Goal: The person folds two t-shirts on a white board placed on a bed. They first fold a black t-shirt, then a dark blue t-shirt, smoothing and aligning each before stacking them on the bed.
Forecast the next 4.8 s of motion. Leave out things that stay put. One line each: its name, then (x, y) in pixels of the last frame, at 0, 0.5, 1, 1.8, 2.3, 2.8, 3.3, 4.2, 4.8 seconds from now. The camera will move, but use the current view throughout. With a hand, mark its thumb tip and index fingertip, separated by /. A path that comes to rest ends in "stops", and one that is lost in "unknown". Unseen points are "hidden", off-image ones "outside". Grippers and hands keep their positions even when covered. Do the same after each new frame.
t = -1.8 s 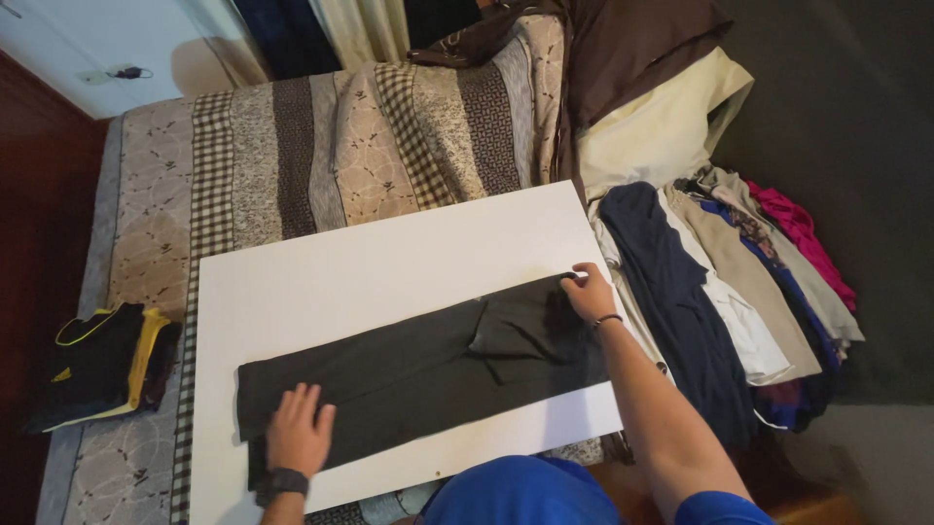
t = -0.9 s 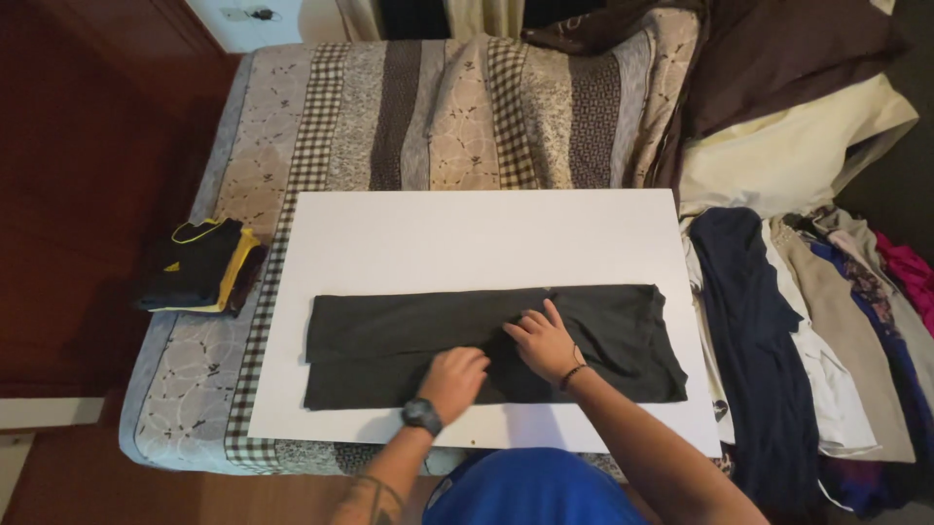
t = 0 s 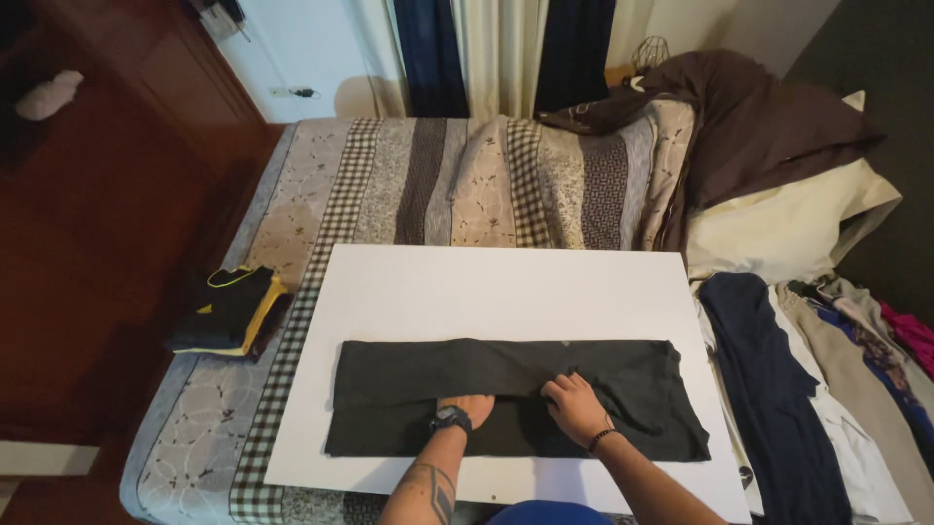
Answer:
black t-shirt: (514, 397) (508, 397) (512, 397) (507, 398) (502, 393) (493, 390) (497, 396) (504, 399) (506, 400)
left hand: (489, 386)/(486, 369) (408, 387)/(406, 363) (353, 398)/(329, 365) (342, 379)/(349, 366) (398, 351)/(364, 335) (430, 355)/(411, 336) (578, 384)/(587, 349) (567, 378)/(566, 357) (567, 382)/(557, 348)
right hand: (550, 401)/(546, 397) (545, 403)/(544, 393) (543, 398)/(541, 389) (540, 394)/(543, 387) (620, 360)/(644, 343) (618, 394)/(627, 378) (628, 400)/(613, 380) (630, 379)/(631, 364) (644, 376)/(649, 344)

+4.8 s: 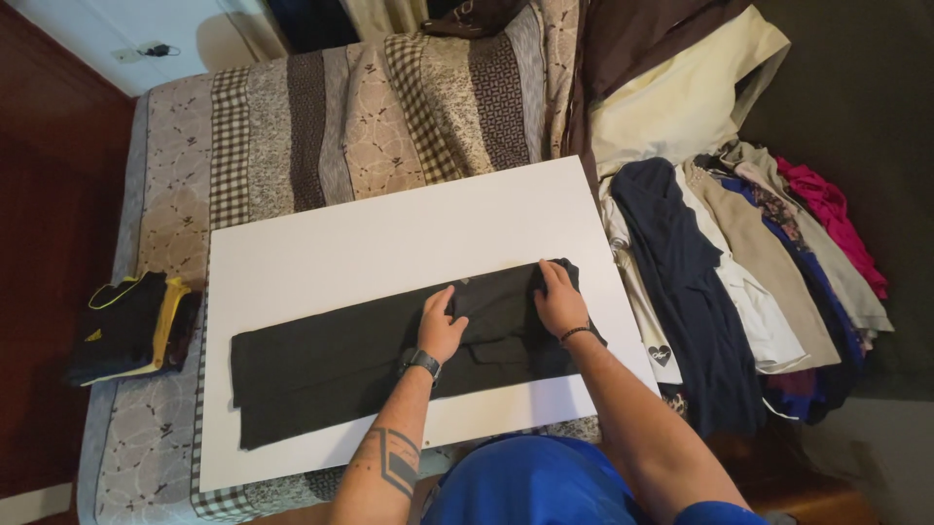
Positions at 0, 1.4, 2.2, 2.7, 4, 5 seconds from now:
left hand: (466, 320)/(451, 288) (426, 381)/(427, 356) (428, 366)/(413, 365) (421, 361)/(401, 364) (275, 390)/(265, 404) (299, 371)/(273, 352)
right hand: (540, 293)/(541, 261) (446, 343)/(443, 340) (449, 348)/(444, 342) (447, 349)/(441, 344) (444, 351)/(439, 345) (529, 301)/(538, 273)

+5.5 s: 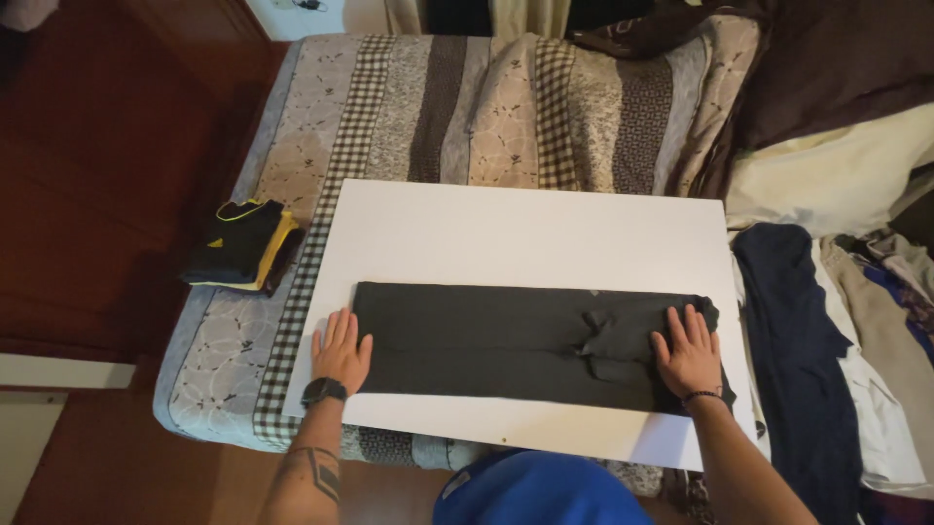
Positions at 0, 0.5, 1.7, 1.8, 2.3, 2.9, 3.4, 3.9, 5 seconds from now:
black t-shirt: (533, 346) (526, 337) (518, 344) (525, 342) (528, 346) (567, 346) (581, 340) (593, 348) (602, 346)
left hand: (371, 335)/(357, 312) (406, 293)/(384, 273) (368, 329)/(360, 334) (365, 326)/(362, 325) (404, 330)/(397, 308) (502, 425)/(509, 400) (525, 365)/(518, 337) (560, 376)/(537, 366) (572, 392)/(525, 392)
right hand: (655, 333)/(669, 308) (655, 315)/(679, 295) (512, 339)/(511, 318) (482, 345)/(480, 331) (395, 312)/(410, 303) (456, 314)/(462, 299) (469, 306)/(468, 289) (550, 318)/(555, 300) (551, 341)/(557, 309)

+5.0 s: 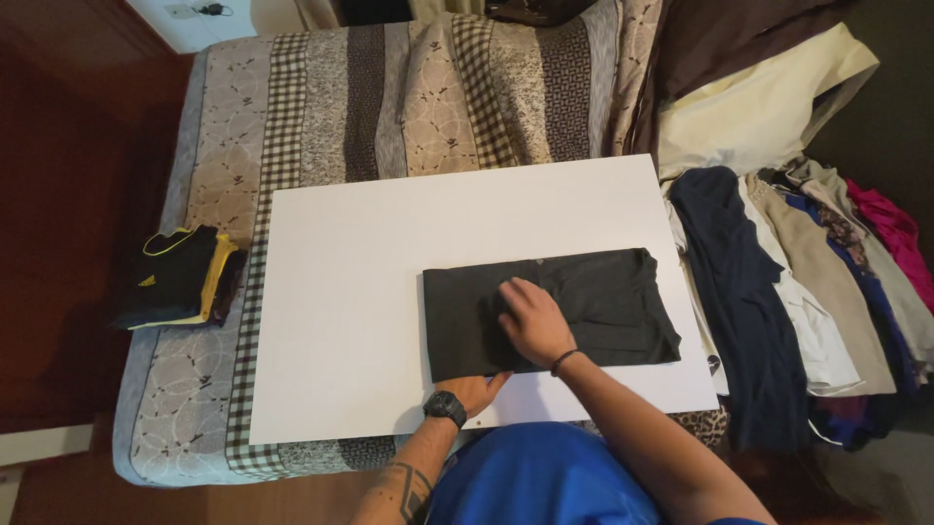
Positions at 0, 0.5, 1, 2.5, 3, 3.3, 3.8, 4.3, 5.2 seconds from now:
black t-shirt: (552, 314) (545, 314) (547, 315) (546, 313) (522, 320) (508, 322) (521, 327) (519, 328) (512, 326)
left hand: (526, 364)/(485, 373) (484, 412)/(464, 407) (466, 314)/(455, 283) (456, 327)/(435, 325) (451, 318)/(433, 286) (472, 340)/(451, 286) (496, 326)/(483, 289) (523, 350)/(498, 295) (489, 344)/(451, 304)
right hand: (505, 318)/(506, 285) (497, 329)/(499, 294) (498, 329)/(499, 295) (485, 331)/(483, 304) (404, 303)/(425, 283) (445, 296)/(442, 295) (519, 293)/(529, 279) (560, 306)/(566, 271) (522, 325)/(526, 308)

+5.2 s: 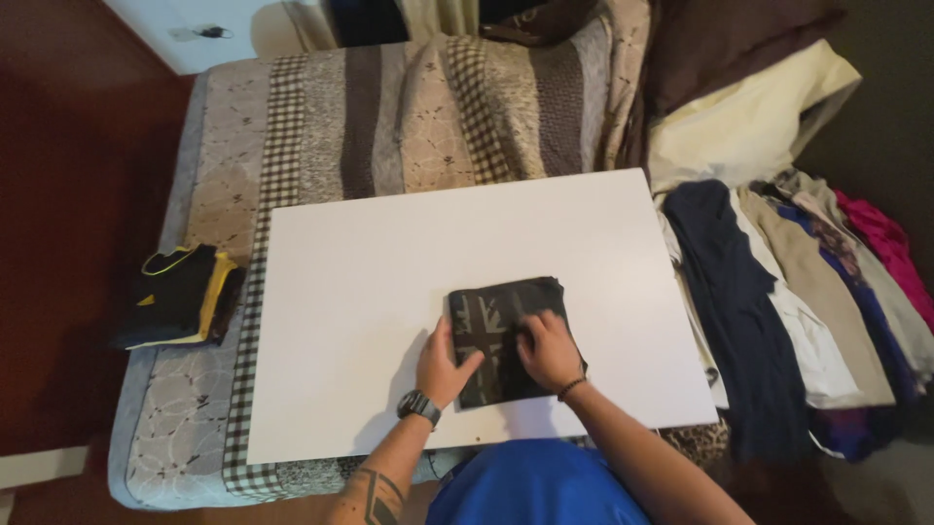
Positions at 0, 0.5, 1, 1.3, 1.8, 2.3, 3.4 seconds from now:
black t-shirt: (508, 340) (521, 332) (473, 305) (482, 315) (477, 321) (468, 325) (330, 357)
left hand: (485, 358)/(447, 319) (501, 337)/(488, 309) (487, 369)/(494, 350) (475, 369)/(464, 333) (490, 388)/(491, 399) (446, 350)/(446, 351) (283, 392)/(285, 384)
right hand: (518, 339)/(522, 322) (506, 329)/(505, 330) (510, 293)/(494, 304) (520, 320)/(514, 319) (505, 338)/(506, 328) (493, 356)/(490, 354) (483, 360)/(477, 366)

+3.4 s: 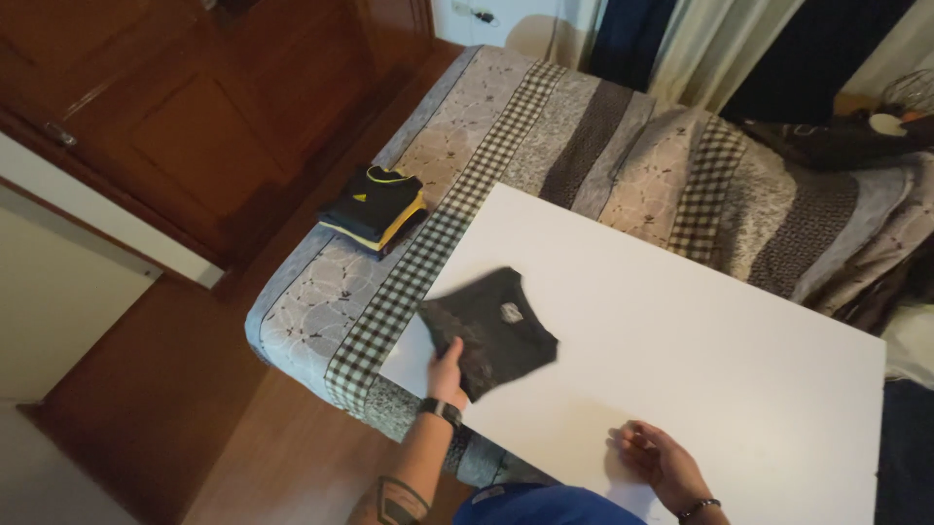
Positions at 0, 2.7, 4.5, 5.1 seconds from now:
black t-shirt: (489, 332) (373, 200) stops
dark blue t-shirt: (911, 452) (911, 452) outside outside
left hand: (459, 339)/(456, 333) (418, 301)/(414, 298) (693, 487)/(684, 469) (728, 490)/(723, 432)
right hand: (642, 427)/(630, 428) (687, 449)/(682, 458) outside (924, 459)/outside

